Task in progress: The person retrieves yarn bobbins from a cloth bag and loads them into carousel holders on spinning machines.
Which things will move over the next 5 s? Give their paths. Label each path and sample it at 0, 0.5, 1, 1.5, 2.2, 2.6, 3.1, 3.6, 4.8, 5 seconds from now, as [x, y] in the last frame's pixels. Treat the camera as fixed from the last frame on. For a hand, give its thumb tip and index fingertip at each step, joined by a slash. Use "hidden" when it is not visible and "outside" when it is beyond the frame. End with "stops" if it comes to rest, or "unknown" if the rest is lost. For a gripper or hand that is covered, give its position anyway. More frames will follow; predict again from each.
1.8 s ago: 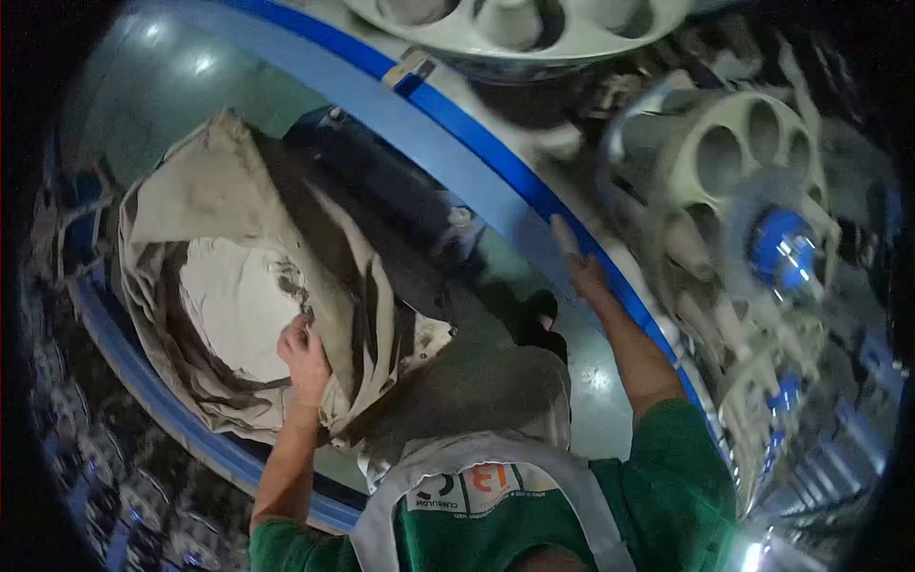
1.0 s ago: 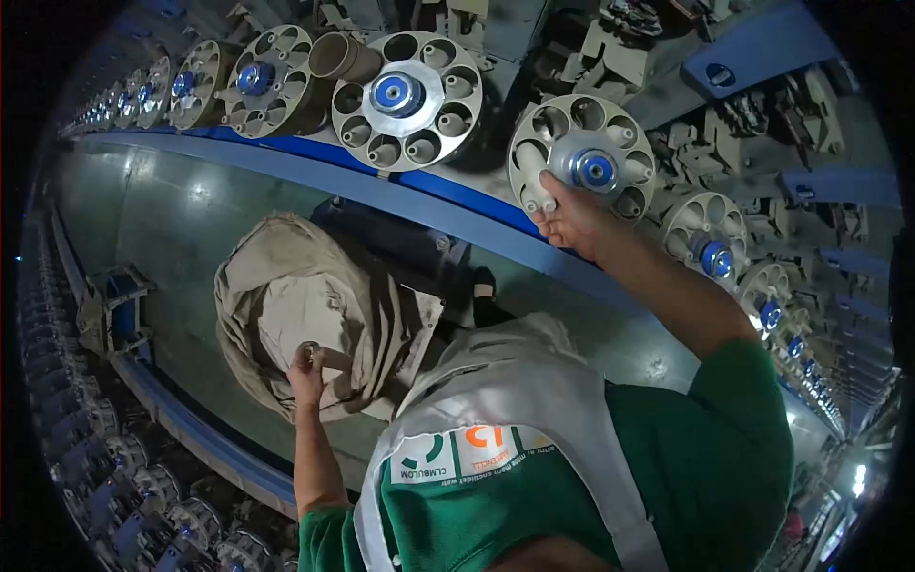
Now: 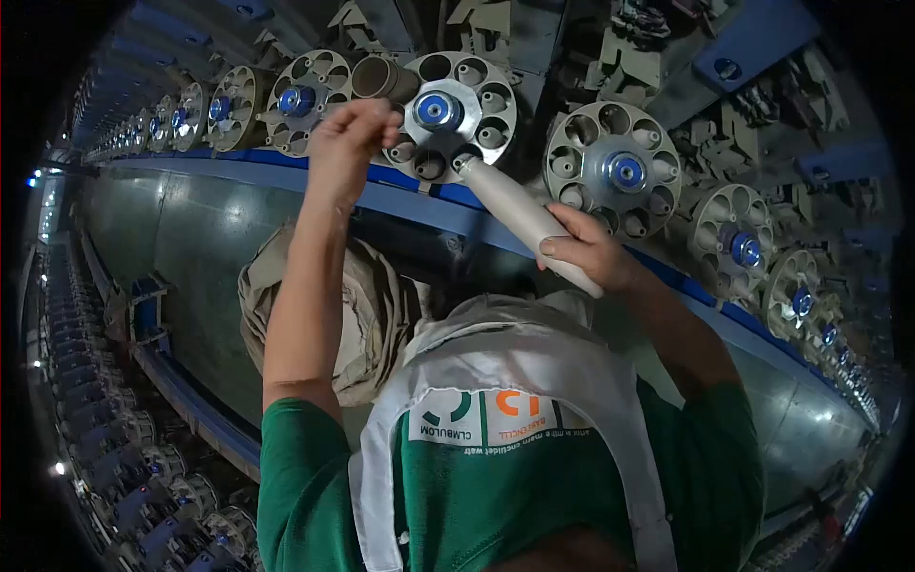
beige cloth bag: [336, 317] [336, 317] [336, 317] [288, 319] [251, 313] [208, 286] [211, 254] stops
brown cardboard cone: [383, 80] [383, 80] [383, 80] [383, 80] [383, 80] [383, 80] [387, 77] [430, 43] [428, 55] [428, 55]
white yarn bobbin: [526, 222] [579, 193] [580, 127] hidden hidden hidden hidden hidden hidden hidden
white yarn bobbin: hidden hidden hidden hidden hidden hidden hidden [256, 278] [343, 166] [346, 140]
left hand: [387, 111]/[394, 108] [434, 128]/[437, 141] [431, 239]/[431, 244] [348, 352]/[339, 356] [319, 289]/[317, 285] [285, 297]/[282, 297] [309, 329]/[314, 311] [264, 280]/[261, 281] [348, 95]/[347, 89] [330, 76]/[335, 66]
right hand: [544, 247]/[529, 231] [582, 221]/[575, 199] [666, 138]/[658, 141] [589, 164]/[592, 144] [332, 296]/[339, 292] [315, 262]/[315, 257] [354, 96]/[373, 50] [396, 50]/[413, 4] [415, 83]/[410, 95] [353, 121]/[362, 122]

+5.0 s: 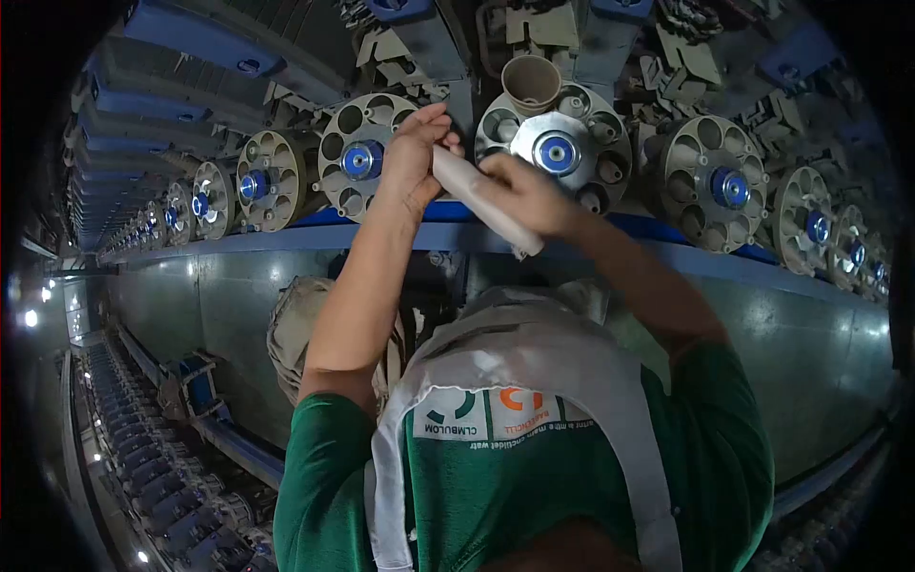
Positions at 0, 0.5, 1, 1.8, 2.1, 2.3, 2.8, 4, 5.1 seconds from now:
beige cloth bag: [315, 340] [315, 340] [315, 340] [308, 364] [303, 389] [333, 382] [267, 408] [291, 323] [291, 323]
white yarn bobbin: [483, 200] [452, 132] [467, 117] hidden hidden hidden hidden hidden hidden
white yarn bobbin: hidden hidden hidden hidden hidden hidden hidden [289, 347] [330, 189]
left hand: [439, 123]/[436, 110] [370, 118]/[368, 113] [411, 77]/[409, 65] [348, 368]/[346, 371] [398, 409]/[402, 411] [385, 408]/[392, 411] [270, 444]/[276, 457] [282, 349]/[279, 335] [297, 170]/[292, 147]
right hand: [492, 178]/[494, 176] [604, 153]/[596, 170] [582, 129]/[571, 152] [530, 156]/[525, 144] [329, 368]/[327, 365] [392, 359]/[395, 352] [321, 353]/[323, 339] [282, 323]/[285, 313] [381, 153]/[395, 148]

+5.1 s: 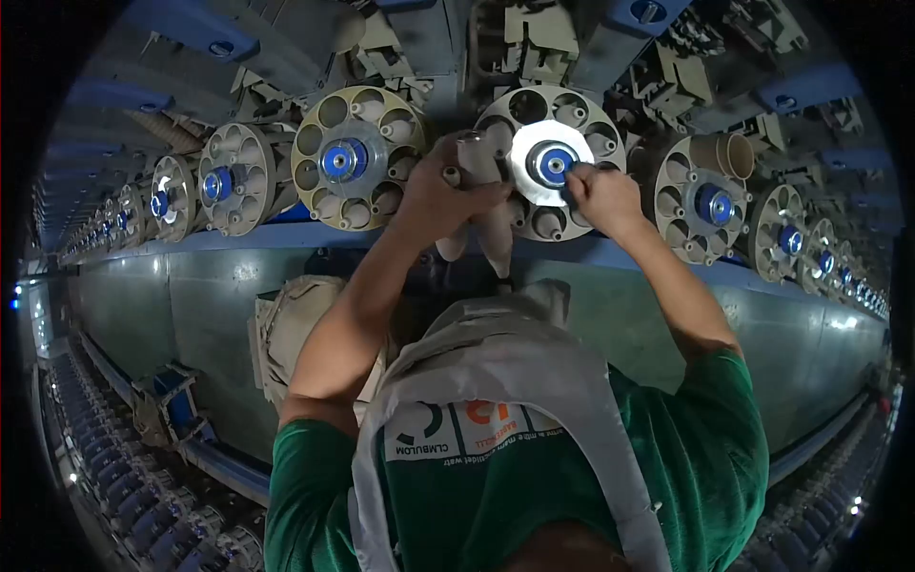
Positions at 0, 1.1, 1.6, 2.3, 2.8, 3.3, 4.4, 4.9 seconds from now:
beige cloth bag: [307, 336] [307, 336] [307, 336] [307, 336] [307, 336] [307, 336] [307, 336] [271, 329]
white yarn bobbin: [489, 207] [281, 205] [285, 178] [285, 178] [285, 178] hidden hidden hidden
white yarn bobbin: [452, 229] [270, 259] [241, 240] [249, 155] [265, 167] [249, 168] hidden hidden
left hand: [487, 178]/[467, 137] [223, 216]/[234, 217] [220, 183]/[226, 174] [208, 151]/[213, 149] [244, 191]/[259, 181] [235, 176]/[249, 160] [218, 328]/[223, 325] [250, 373]/[251, 368]
right hand: [571, 180]/[582, 177] [360, 167]/[361, 184] [250, 151]/[255, 154] [338, 148]/[337, 169] [280, 201]/[287, 220] [266, 140]/[281, 148] [344, 152]/[349, 138] [224, 333]/[222, 324]

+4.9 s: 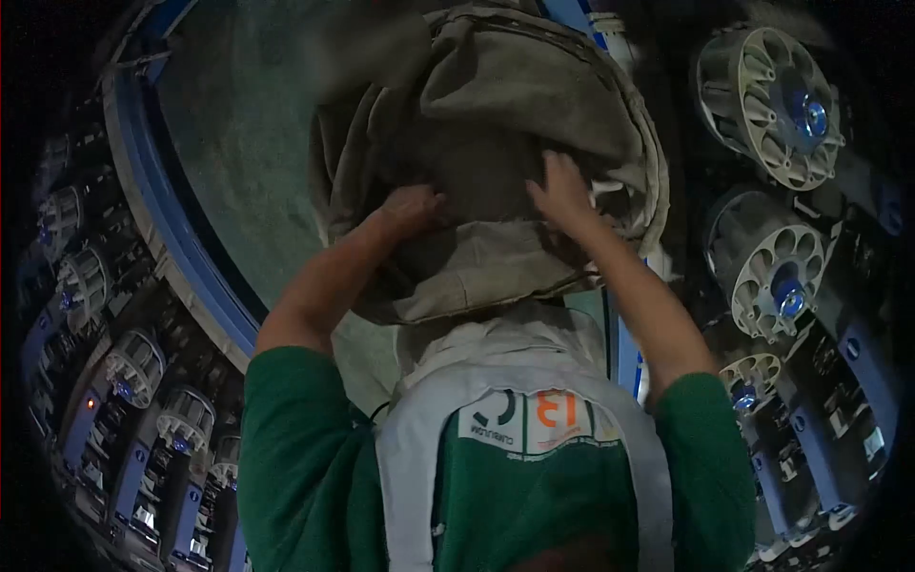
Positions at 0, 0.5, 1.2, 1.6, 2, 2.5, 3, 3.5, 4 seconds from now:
beige cloth bag: [486, 164] hidden hidden hidden hidden hidden hidden outside outside
white yarn bobbin: hidden [681, 219] [840, 302] [826, 298] hidden hidden hidden hidden hidden
white yarn bobbin: hidden [617, 181] [842, 278] [814, 271] [823, 225] hidden hidden hidden hidden
left hand: [432, 203]/[436, 193] [680, 111]/[671, 121] [848, 289]/[849, 276] [842, 280]/[837, 269] [861, 177]/[851, 192] [830, 378]/[823, 375] outside unknown
right hand: [540, 187]/[546, 164] [702, 243]/[661, 217] [818, 320]/[809, 314] [823, 326]/[814, 319] [796, 355]/[788, 351] [856, 374]/[855, 368] [806, 282]/[819, 274] outside outside

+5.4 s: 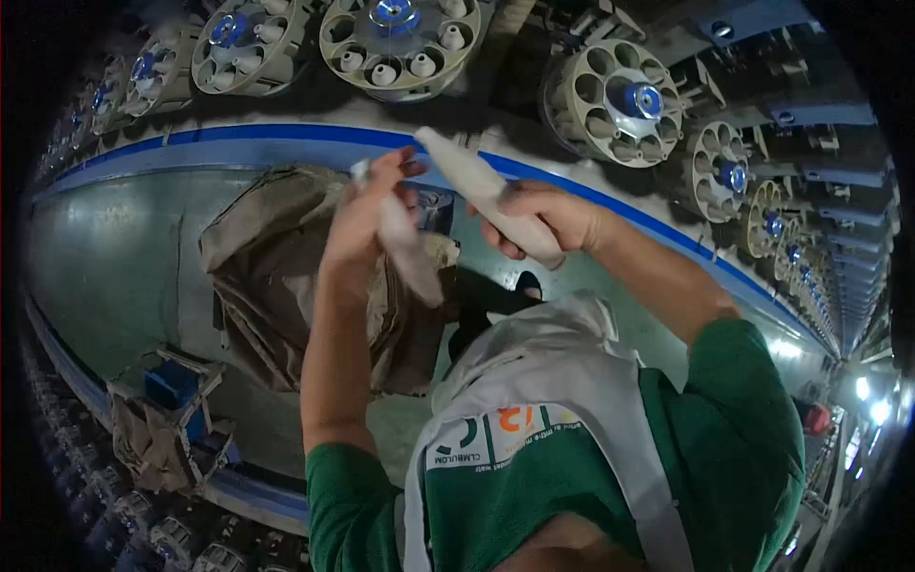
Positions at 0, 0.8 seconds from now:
white yarn bobbin: [489, 197] [622, 77]
white yarn bobbin: [400, 240] [592, 86]
left hand: [384, 167]/[398, 161] [617, 85]/[609, 65]
right hand: [510, 204]/[485, 212] [711, 77]/[712, 89]

